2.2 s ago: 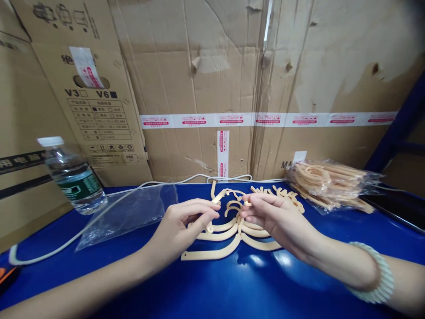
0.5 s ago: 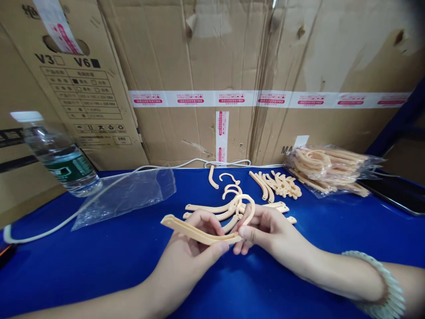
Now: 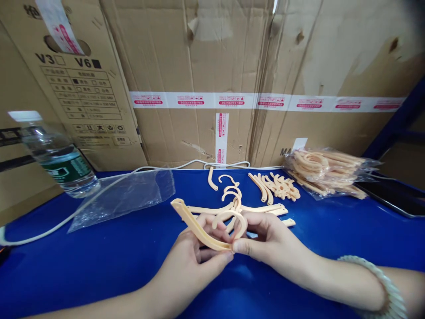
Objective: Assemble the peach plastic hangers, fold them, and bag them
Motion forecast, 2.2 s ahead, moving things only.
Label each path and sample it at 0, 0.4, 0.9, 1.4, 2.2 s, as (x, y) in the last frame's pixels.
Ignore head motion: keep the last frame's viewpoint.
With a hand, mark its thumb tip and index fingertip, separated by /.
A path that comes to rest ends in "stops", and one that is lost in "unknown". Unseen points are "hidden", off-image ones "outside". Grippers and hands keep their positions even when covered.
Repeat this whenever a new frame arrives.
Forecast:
peach hanger arm (built into a hanger): (201, 232) (195, 223) (189, 222) (189, 223) (191, 227)
peach hanger hook: (234, 220) (243, 208) (215, 198) (205, 204) (207, 224)
peach hanger arm: (259, 185) (257, 182) (256, 180) (243, 176) (240, 198)
left hand: (238, 252)/(225, 240) (232, 236)/(223, 227) (229, 234)/(224, 227) (228, 236)/(223, 228) (231, 244)/(225, 240)
right hand: (229, 249)/(238, 248) (254, 193)/(247, 190) (258, 197)/(258, 198) (261, 168)/(256, 170) (237, 231)/(233, 218)

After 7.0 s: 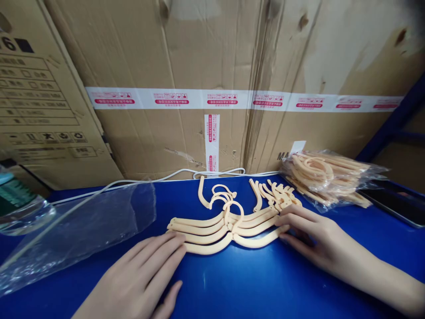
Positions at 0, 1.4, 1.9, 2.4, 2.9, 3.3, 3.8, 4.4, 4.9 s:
peach hanger arm: (258, 242) (263, 249) (275, 267) stops
peach hanger arm (built into a hanger): (202, 193) (202, 193) (202, 197) (203, 192) (201, 195) (210, 248) (208, 260) (197, 284) (202, 293)
peach hanger hook: (222, 187) (222, 187) (222, 187) (223, 188) (225, 186) (232, 175) (267, 238) (254, 236) (258, 244)
left hand: (172, 275)/(189, 249) (163, 270)/(188, 254) (194, 204)/(205, 201) (203, 201)/(208, 206) (199, 207)/(207, 207) (217, 271)/(221, 269) (228, 284)/(217, 258) (221, 281)/(223, 302) (227, 290)/(230, 311)
right hand: (284, 233)/(278, 233) (292, 230)/(280, 228) (236, 193)/(234, 193) (231, 193)/(232, 195) (233, 191)/(235, 194) (238, 181)/(238, 179) (254, 270)/(255, 259) (250, 272)/(249, 272) (249, 287)/(252, 279)

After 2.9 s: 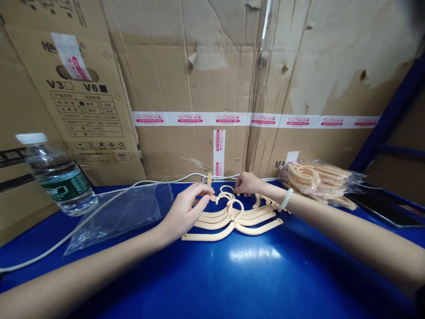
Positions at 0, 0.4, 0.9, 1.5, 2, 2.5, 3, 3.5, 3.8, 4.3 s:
peach hanger arm (built into a hanger): (211, 188) (217, 220) (215, 229) (207, 242) (211, 248) (211, 242) (212, 230) (208, 220) (207, 219) (203, 216)
peach hanger hook: (228, 187) (235, 177) (254, 210) (246, 212) (249, 216) (253, 219) (246, 218) (232, 207) (233, 207) (221, 204)
peach hanger arm: (257, 200) (257, 200) (257, 200) (257, 200) (257, 200) (257, 200) (257, 200) (257, 200) (255, 193) (261, 187)
left hand: (209, 195)/(214, 196) (221, 233)/(224, 233) (228, 243)/(221, 229) (224, 243)/(225, 252) (227, 248)/(229, 257) (229, 249)/(231, 255) (228, 241)/(223, 227) (233, 237)/(221, 229) (232, 238)/(221, 229) (229, 235)/(217, 226)
right hand: (236, 192)/(237, 193) (239, 182)/(239, 181) (245, 232)/(247, 229) (244, 236)/(243, 239) (242, 242)/(245, 244) (240, 241)/(248, 244) (238, 245)/(242, 244) (254, 200)/(249, 196) (258, 203)/(252, 207) (263, 187)/(262, 186)

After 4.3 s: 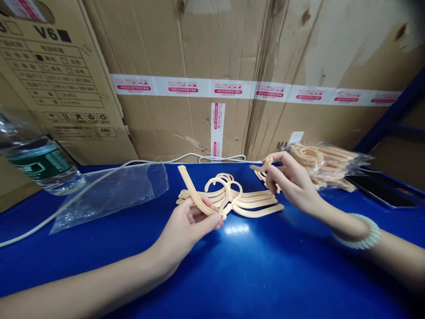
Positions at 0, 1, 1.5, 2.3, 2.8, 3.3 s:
peach hanger arm (built into a hanger): (197, 197) (202, 204) (209, 206) (192, 189) (199, 211) (221, 223)
peach hanger hook: (218, 184) (213, 212) (222, 207) (216, 175) (236, 187) (223, 194)
peach hanger arm: (262, 167) (251, 199) (256, 203) (257, 202) (255, 218) (250, 222)
left hand: (226, 216)/(213, 207) (230, 233)/(221, 220) (234, 235)/(227, 224) (214, 201)/(209, 197) (198, 211)/(193, 209) (217, 254)/(225, 217)
right hand: (266, 167)/(264, 166) (236, 226)/(234, 218) (235, 234)/(234, 227) (257, 212)/(257, 205) (277, 218)/(278, 221) (262, 240)/(246, 199)

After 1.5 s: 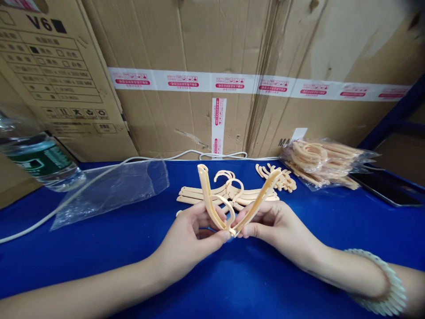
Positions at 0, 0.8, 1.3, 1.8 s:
peach hanger arm (built into a hanger): (210, 204) (192, 186) (200, 209) (222, 220)
peach hanger hook: (224, 205) (218, 172) (238, 184) (224, 191)
peach hanger arm: (259, 200) (260, 199) (259, 215) (253, 219)
left hand: (236, 233)/(228, 221) (215, 198)/(210, 195) (199, 208)/(193, 206) (219, 251)/(226, 215)
right hand: (237, 232)/(236, 225) (259, 210)/(259, 203) (280, 216)/(280, 219) (264, 238)/(248, 197)

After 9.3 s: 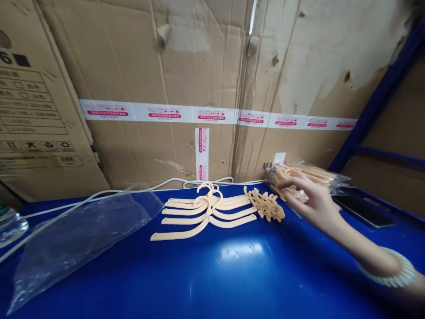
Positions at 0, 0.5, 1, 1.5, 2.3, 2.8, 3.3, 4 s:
peach hanger arm (built into a hanger): (182, 235) (182, 235) (192, 239) (185, 237) (184, 238) stops
peach hanger hook: (203, 202) (203, 202) (203, 202) (202, 188) (198, 197) (201, 204) (203, 194) (202, 194)
peach hanger arm: (234, 223) (234, 223) (234, 223) (233, 230) (232, 231) (234, 234) (234, 235) (240, 223)
small peach hanger clip: hidden hidden hidden (260, 191) (268, 216) (268, 217) (273, 214) (283, 209)
right hand: (284, 190)/(279, 190) (273, 213)/(264, 212) (276, 197)/(271, 193) (270, 208)/(268, 204) (262, 222)/(262, 224) (260, 228)/(265, 229) (260, 230)/(265, 231) (283, 201)/(277, 202)

